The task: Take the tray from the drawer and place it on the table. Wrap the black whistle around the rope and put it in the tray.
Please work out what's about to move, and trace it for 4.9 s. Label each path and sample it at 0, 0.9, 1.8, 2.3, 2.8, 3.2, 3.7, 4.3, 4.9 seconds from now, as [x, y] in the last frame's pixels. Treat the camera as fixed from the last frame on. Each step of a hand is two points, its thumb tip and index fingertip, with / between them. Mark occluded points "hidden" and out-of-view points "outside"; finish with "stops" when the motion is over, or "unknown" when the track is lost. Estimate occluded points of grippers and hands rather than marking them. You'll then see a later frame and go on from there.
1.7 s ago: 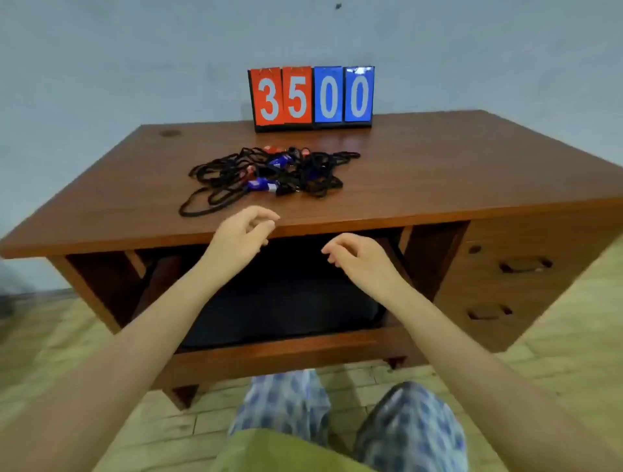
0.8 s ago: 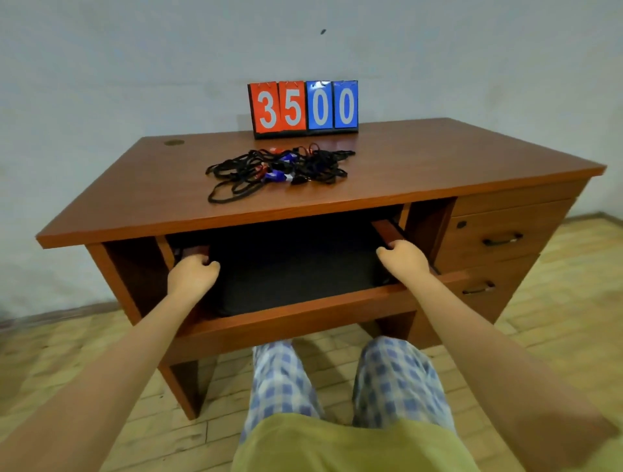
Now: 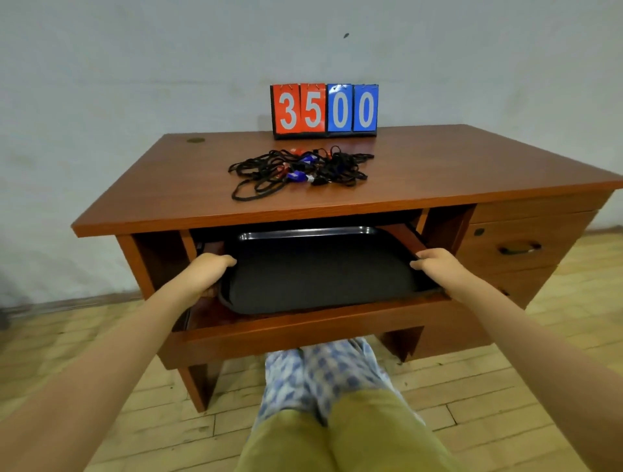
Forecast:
black plastic tray: [319, 271] [353, 229] [209, 153] [159, 173] [200, 173] [198, 172] stops
black whistle with cord: [318, 180] [318, 180] [318, 180] [318, 180] [318, 180] [318, 180] [318, 180] [324, 181] [339, 107]
left hand: [236, 259]/[228, 263] [251, 219]/[259, 219] [122, 176]/[137, 179] [71, 194]/[90, 200] [127, 188]/[134, 194] [124, 189]/[135, 197] [246, 158]/[248, 156] [323, 178]/[319, 172] [340, 103]/[338, 104]
right hand: [412, 264]/[412, 271] [462, 208]/[457, 203] [264, 145]/[257, 141] [213, 175]/[218, 179] [249, 168]/[255, 172] [245, 170]/[250, 178] [308, 144]/[299, 146] [336, 175]/[334, 176] [369, 141]/[363, 134]

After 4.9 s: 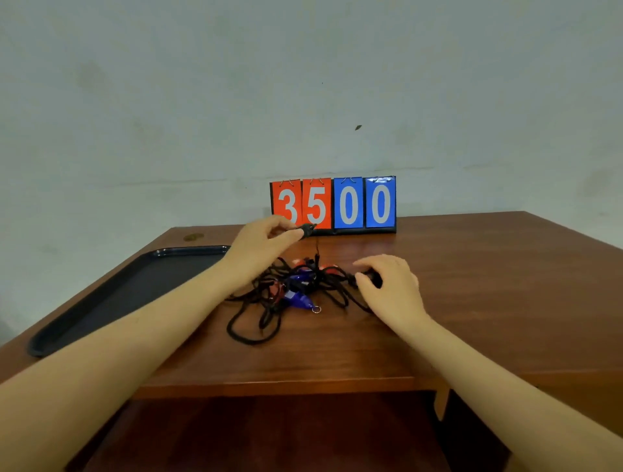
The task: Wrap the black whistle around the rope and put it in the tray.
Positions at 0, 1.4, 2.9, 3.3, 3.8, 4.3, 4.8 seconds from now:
black whistle with cord: [305, 231] [206, 202] [279, 250] [249, 244] [263, 244] [292, 249] [273, 250]
left hand: [304, 226]/[304, 227] [204, 200]/[212, 199] [280, 239]/[288, 246] [237, 236]/[247, 239] [252, 232]/[265, 239] [293, 242]/[297, 246] [267, 236]/[276, 223]
right hand: [354, 270]/[349, 257] [316, 184]/[302, 191] [311, 245]/[316, 257] [338, 225]/[334, 238] [358, 238]/[360, 236] [299, 248]/[294, 250] [334, 240]/[340, 226]

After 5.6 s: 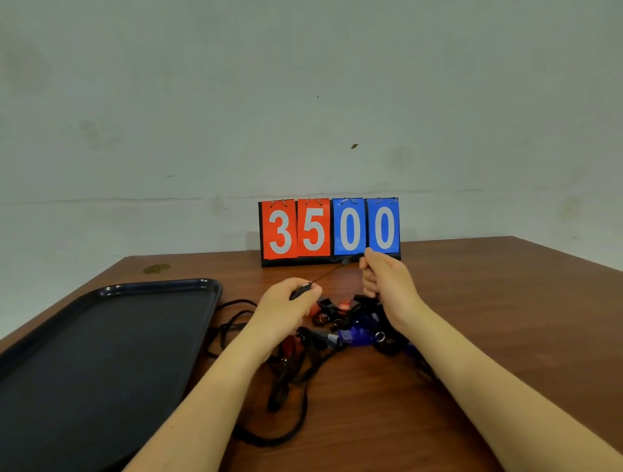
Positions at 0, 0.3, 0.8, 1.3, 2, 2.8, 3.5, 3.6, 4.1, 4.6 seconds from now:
black whistle with cord: [301, 291] [302, 291] [295, 279] [292, 275] [321, 292] [304, 277] [333, 287] [334, 283] [306, 279] [324, 291]
left hand: [319, 284]/[322, 287] [305, 278]/[316, 282] [294, 274]/[295, 269] [290, 271]/[285, 259] [317, 285]/[321, 274] [295, 273]/[294, 263] [325, 284]/[333, 269] [322, 278]/[332, 266] [297, 275]/[298, 262] [318, 282]/[324, 270]
right hand: [364, 251]/[359, 268] [365, 253]/[356, 267] [338, 272]/[335, 281] [303, 310]/[299, 312] [339, 267]/[333, 272] [311, 304]/[301, 300] [338, 264]/[335, 275] [336, 265]/[331, 279] [306, 306]/[305, 314] [334, 267]/[334, 278]

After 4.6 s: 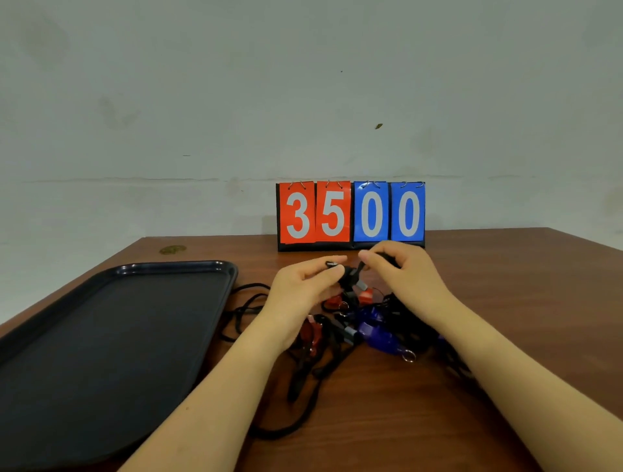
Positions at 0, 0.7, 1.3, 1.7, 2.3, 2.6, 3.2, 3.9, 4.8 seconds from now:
black whistle with cord: [348, 276] [323, 261] [336, 276] [346, 269] [320, 268] [327, 278] [354, 260] [324, 268] [329, 275]
left hand: [341, 267]/[348, 254] [312, 257]/[315, 247] [332, 265]/[336, 254] [335, 264]/[344, 257] [309, 264]/[309, 257] [319, 266]/[320, 256] [345, 257]/[355, 248] [314, 262]/[314, 258] [320, 270]/[323, 264]
right hand: [358, 251]/[359, 263] [332, 283]/[336, 297] [352, 265]/[348, 267] [358, 256]/[351, 266] [332, 282]/[324, 282] [349, 260]/[341, 272] [361, 255]/[349, 267] [339, 281]/[339, 278] [340, 276]/[343, 274]

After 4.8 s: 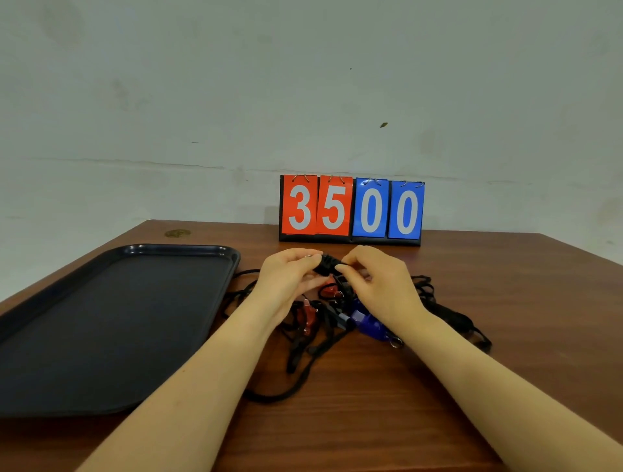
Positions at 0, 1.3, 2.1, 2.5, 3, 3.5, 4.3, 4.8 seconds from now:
black whistle with cord: [327, 265] [332, 253] [330, 252] [332, 254] [331, 266] [334, 258] [326, 261] [328, 254]
left hand: [319, 259]/[322, 254] [322, 250]/[330, 241] [319, 247]/[333, 250] [319, 241]/[334, 249] [322, 249]/[334, 250] [325, 248]/[342, 252] [331, 241]/[340, 268] [333, 239]/[342, 263]
right hand: [338, 266]/[340, 265] [349, 251]/[342, 245] [347, 251]/[340, 241] [345, 255]/[341, 244] [345, 264]/[341, 262] [349, 251]/[340, 248] [347, 244]/[342, 245] [338, 249]/[331, 261]

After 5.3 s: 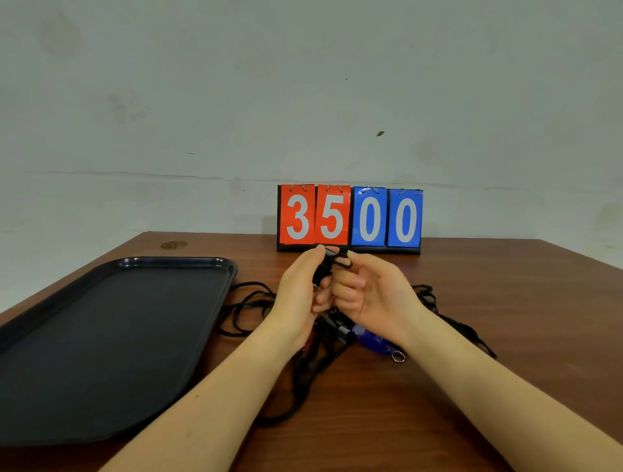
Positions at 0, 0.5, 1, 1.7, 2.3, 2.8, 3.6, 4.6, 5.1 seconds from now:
black whistle with cord: [324, 267] [326, 270] [319, 270] [335, 276] [341, 284] [330, 270] [320, 272] [325, 276] [353, 248]
left hand: [323, 247]/[339, 260] [325, 252]/[336, 262] [317, 253]/[333, 263] [333, 264]/[344, 272] [328, 265]/[337, 277] [322, 257]/[335, 263] [319, 256]/[334, 272] [317, 255]/[338, 273] [310, 229]/[320, 230]
right hand: [342, 255]/[339, 262] [345, 255]/[334, 253] [337, 264]/[340, 271] [346, 262]/[337, 259] [344, 272]/[343, 272] [343, 260]/[328, 255] [335, 266]/[324, 262] [331, 263]/[323, 254] [348, 239]/[352, 228]

